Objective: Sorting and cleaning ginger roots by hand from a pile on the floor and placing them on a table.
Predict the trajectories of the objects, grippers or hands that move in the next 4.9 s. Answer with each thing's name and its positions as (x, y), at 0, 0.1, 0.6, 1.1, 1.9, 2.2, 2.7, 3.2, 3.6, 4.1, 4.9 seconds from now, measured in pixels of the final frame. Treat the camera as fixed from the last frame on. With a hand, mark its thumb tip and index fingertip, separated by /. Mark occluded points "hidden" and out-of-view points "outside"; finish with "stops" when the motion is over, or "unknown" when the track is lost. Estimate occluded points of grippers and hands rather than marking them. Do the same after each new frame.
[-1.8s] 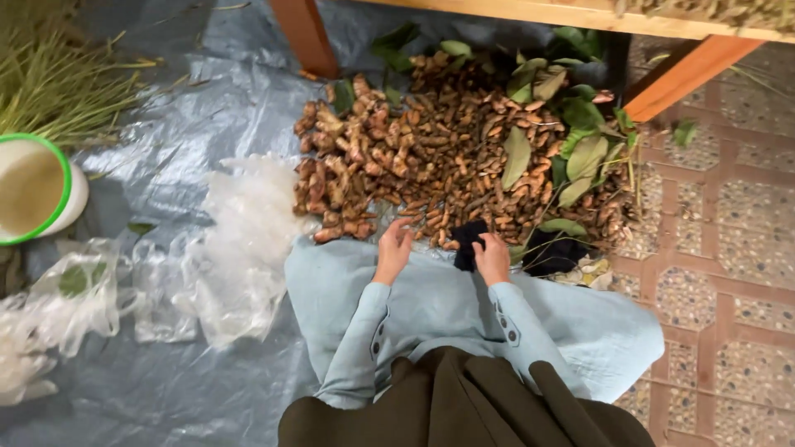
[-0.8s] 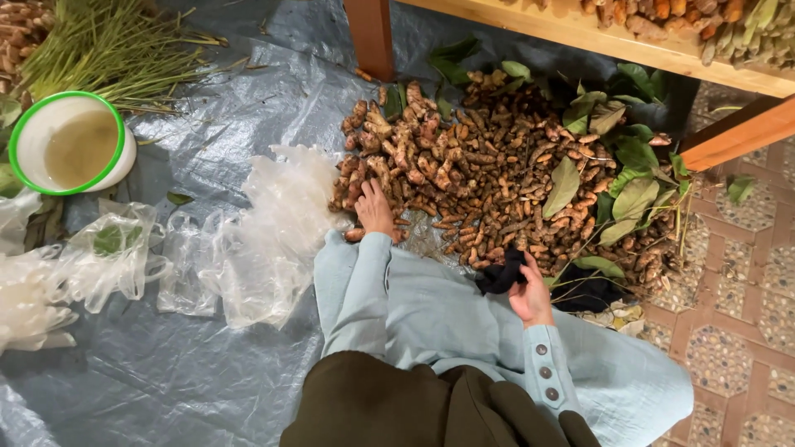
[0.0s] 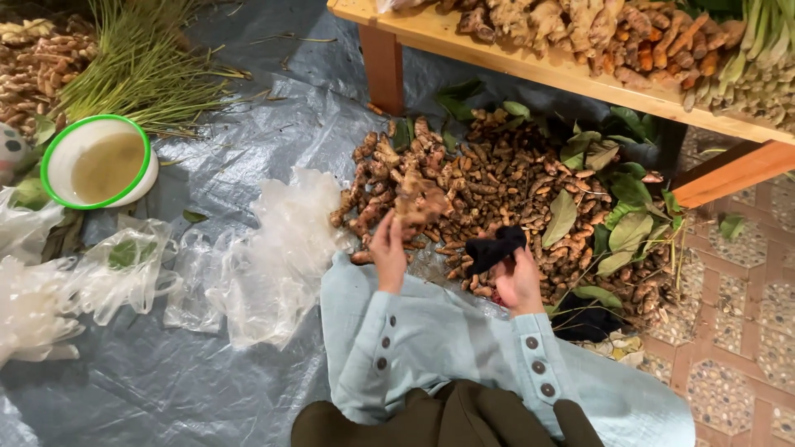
black cloth: (494, 248) (493, 242) (508, 263) (532, 263) (503, 256) (521, 257) (576, 252) (483, 259) (507, 261) (486, 269) (507, 248)
large knobby ginger root: (420, 202) (444, 215) (485, 270) (487, 264) (486, 271) (499, 271) (491, 250) (478, 231) (485, 234) (477, 220) (459, 176)
left hand: (396, 221)/(393, 208) (416, 235)/(415, 221) (479, 273)/(484, 259) (472, 273)/(467, 262) (489, 282)/(485, 266) (484, 270)/(479, 263) (493, 269)/(458, 244) (485, 286)/(451, 238) (492, 267)/(457, 231) (484, 254)/(449, 227) (477, 197)/(438, 184)
right hand: (512, 238)/(514, 230) (510, 227)/(506, 215) (512, 216)/(505, 241) (582, 212)/(554, 222) (507, 233)/(510, 243) (544, 231)/(533, 252) (595, 231)/(571, 223) (500, 238)/(492, 236) (532, 238)/(511, 247) (499, 258)/(485, 249) (526, 236)/(509, 242)

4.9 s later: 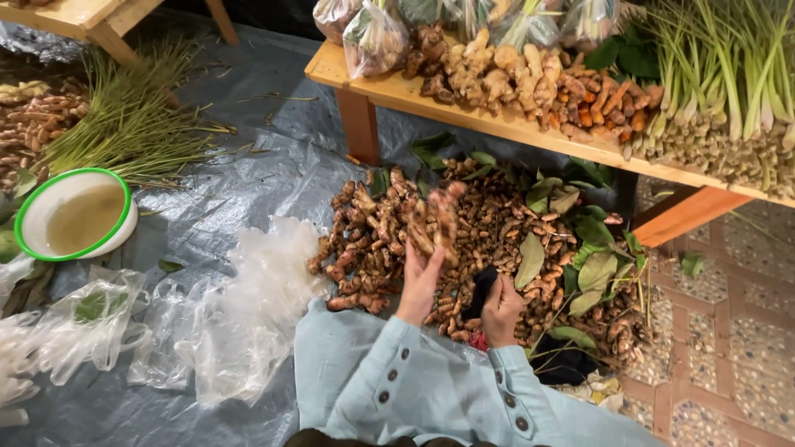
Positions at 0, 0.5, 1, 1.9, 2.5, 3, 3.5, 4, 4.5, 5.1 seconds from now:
black cloth: (482, 289) (499, 275) (502, 272) (519, 303) (509, 331) (512, 325) (513, 331) (493, 320) (486, 309) (465, 279)
large knobby ginger root: (434, 221) (423, 66) (424, 56) (431, 40) hidden hidden hidden hidden hidden hidden
small ginger piece: hidden hidden hidden hidden hidden hidden hidden (411, 224) (435, 251) (434, 297)
left hand: (450, 240)/(415, 228) (418, 95)/(399, 79) (420, 76)/(397, 62) (430, 247)/(441, 251) (431, 307)/(430, 301) (454, 301)/(452, 293) (450, 284)/(442, 276) (430, 229)/(411, 237) (434, 257)/(436, 261) (449, 299)/(451, 303)
right hand: (501, 278)/(485, 283) (516, 263)/(504, 261) (520, 260)/(507, 263) (531, 283)/(520, 290) (525, 325)/(520, 326) (520, 334)/(528, 320) (523, 334)/(526, 330) (507, 318)/(506, 310) (502, 303)/(498, 295) (458, 271)/(459, 274)

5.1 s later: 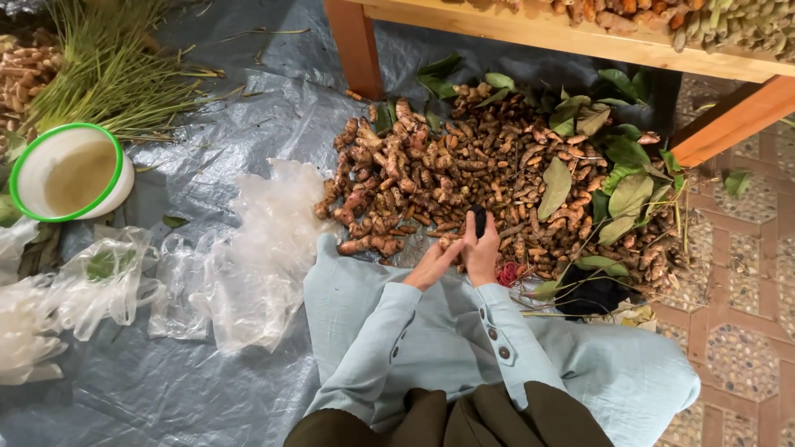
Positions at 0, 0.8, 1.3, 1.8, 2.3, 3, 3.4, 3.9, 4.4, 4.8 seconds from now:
black cloth: (478, 221) (428, 251) (446, 233) (443, 226) (433, 217) (414, 206) (453, 245) (496, 232) (483, 231) (502, 212)
small ginger piece: (446, 243) (424, 231) (425, 234) (421, 229) (397, 224) (389, 225) (407, 224) (424, 237) hidden hidden
branched ginger root: hidden hidden hidden hidden (406, 181) (401, 179) (425, 194) (439, 212) (453, 223) (462, 225)
left hand: (461, 244)/(464, 249) (411, 223)/(423, 225) (438, 221)/(440, 209) (442, 222)/(427, 202) (406, 210)/(399, 209) (405, 217)/(395, 215) (431, 219)/(414, 209) (450, 238)/(443, 225) (461, 254)/(456, 241) (462, 250)/(454, 235)
right hand: (470, 213)/(471, 216) (444, 226)/(433, 224) (447, 221)/(446, 228) (444, 218)/(441, 224) (430, 208)/(427, 192) (400, 194)/(415, 190) (443, 244)/(448, 222) (506, 218)/(504, 216) (479, 237)/(474, 225) (515, 187)/(486, 187)

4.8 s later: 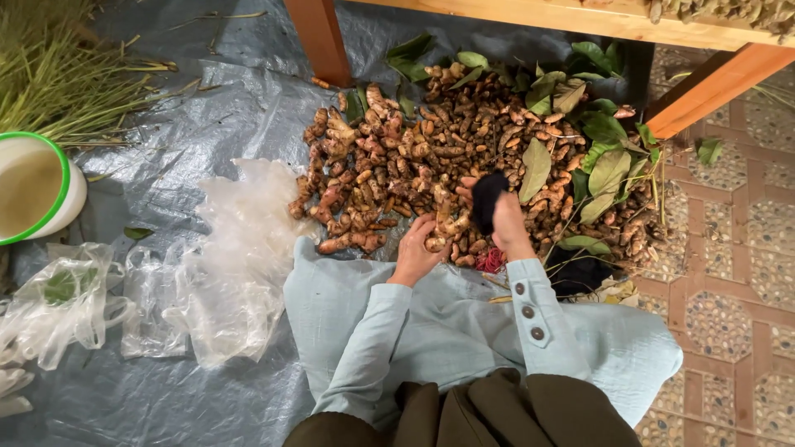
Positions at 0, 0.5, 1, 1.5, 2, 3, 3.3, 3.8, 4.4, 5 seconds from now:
black cloth: (487, 201) (447, 185) (450, 199) (480, 198) (440, 214) (420, 227) (450, 218) (453, 228) (468, 246) (472, 207)
small ginger piece: hidden hidden hidden (409, 225) (398, 221) (395, 226) (404, 223) (406, 221) (422, 222) (403, 138)
branched ginger root: (447, 219) (438, 221) (428, 208) (417, 195) (408, 189) (404, 205) (410, 194) (409, 198) (439, 201) (457, 160)
left hand: (449, 243)/(440, 228) (444, 242)/(438, 223) (435, 230)/(423, 211) (429, 217)/(419, 209) (415, 206)/(409, 207) (411, 216)/(408, 213) (423, 218)/(417, 212) (431, 218)/(397, 214) (429, 235)/(423, 213) (415, 163)/(391, 132)
right hand: (498, 175)/(468, 177) (443, 190)/(450, 188) (444, 207)/(451, 183) (471, 171)/(461, 183) (429, 217)/(439, 246) (425, 229)/(428, 200) (438, 215)/(441, 227) (447, 230)/(448, 219) (453, 242)/(453, 247) (456, 207)/(459, 215)

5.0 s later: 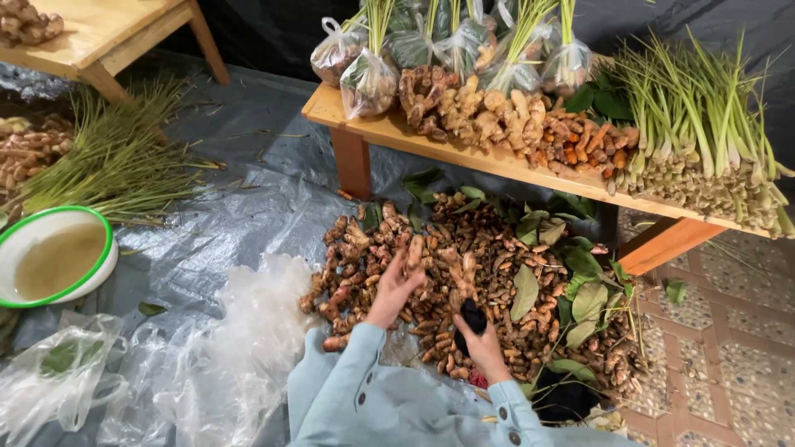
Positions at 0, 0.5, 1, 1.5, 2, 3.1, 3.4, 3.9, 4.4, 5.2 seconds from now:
black cloth: (471, 322) (474, 159) (453, 133) (460, 145) (480, 291) (474, 363) (474, 352) (459, 328) (473, 341) (431, 338)
small ginger piece: (415, 252) (430, 88) (432, 88) (438, 86) (438, 86) hidden hidden hidden hidden hidden
branched ginger root: (460, 276) (471, 112) (466, 101) (466, 106) (466, 106) hidden hidden hidden hidden hidden
long forked ginger root: hidden hidden hidden hidden hidden (415, 260) (409, 275) (432, 336) (444, 357) (424, 356)
left hand: (423, 276)/(404, 245) (428, 108)/(411, 102) (439, 110)/(424, 98) (437, 128)/(425, 100) (424, 271)/(420, 259) (419, 277)/(418, 262) (407, 286)/(402, 277) (431, 349)/(421, 336) (437, 353)/(436, 339) (428, 355)/(428, 343)
right hand: (456, 319)/(458, 328) (460, 161)/(468, 154) (455, 146)/(462, 116) (464, 156)/(466, 118) (466, 297)/(471, 284) (471, 364)/(478, 342) (476, 354)/(478, 342) (457, 333)/(458, 315) (476, 337)/(476, 329) (418, 351)/(424, 328)

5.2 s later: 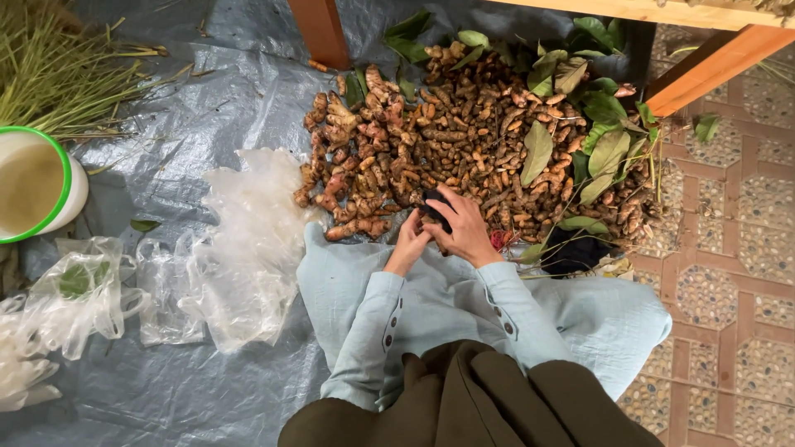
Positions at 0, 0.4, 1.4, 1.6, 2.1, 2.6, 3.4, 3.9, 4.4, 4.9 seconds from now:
black cloth: (436, 209) (443, 213) (467, 201) (465, 204) (463, 212) (452, 235) (461, 212) (476, 205) (462, 233) (461, 214)
long forked ginger root: (431, 227) (443, 238) (441, 224) (417, 209) (409, 208) (423, 211) (429, 218) (429, 216) (415, 210) (414, 209)
left hand: (434, 226)/(433, 214) (443, 226)/(441, 223) (449, 239)/(445, 230) (422, 214)/(405, 199) (408, 213)/(391, 210) (428, 216)/(411, 203) (430, 220)/(420, 212) (435, 225)/(418, 205) (418, 215)/(402, 204) (428, 222)/(406, 202)
right hand: (423, 224)/(427, 200) (445, 197)/(454, 221) (452, 190)/(458, 203) (446, 201)/(455, 177) (450, 202)/(455, 197) (455, 213)/(454, 207) (451, 205)/(455, 216) (485, 192)/(475, 204) (450, 231)/(454, 227) (454, 205)/(451, 196)

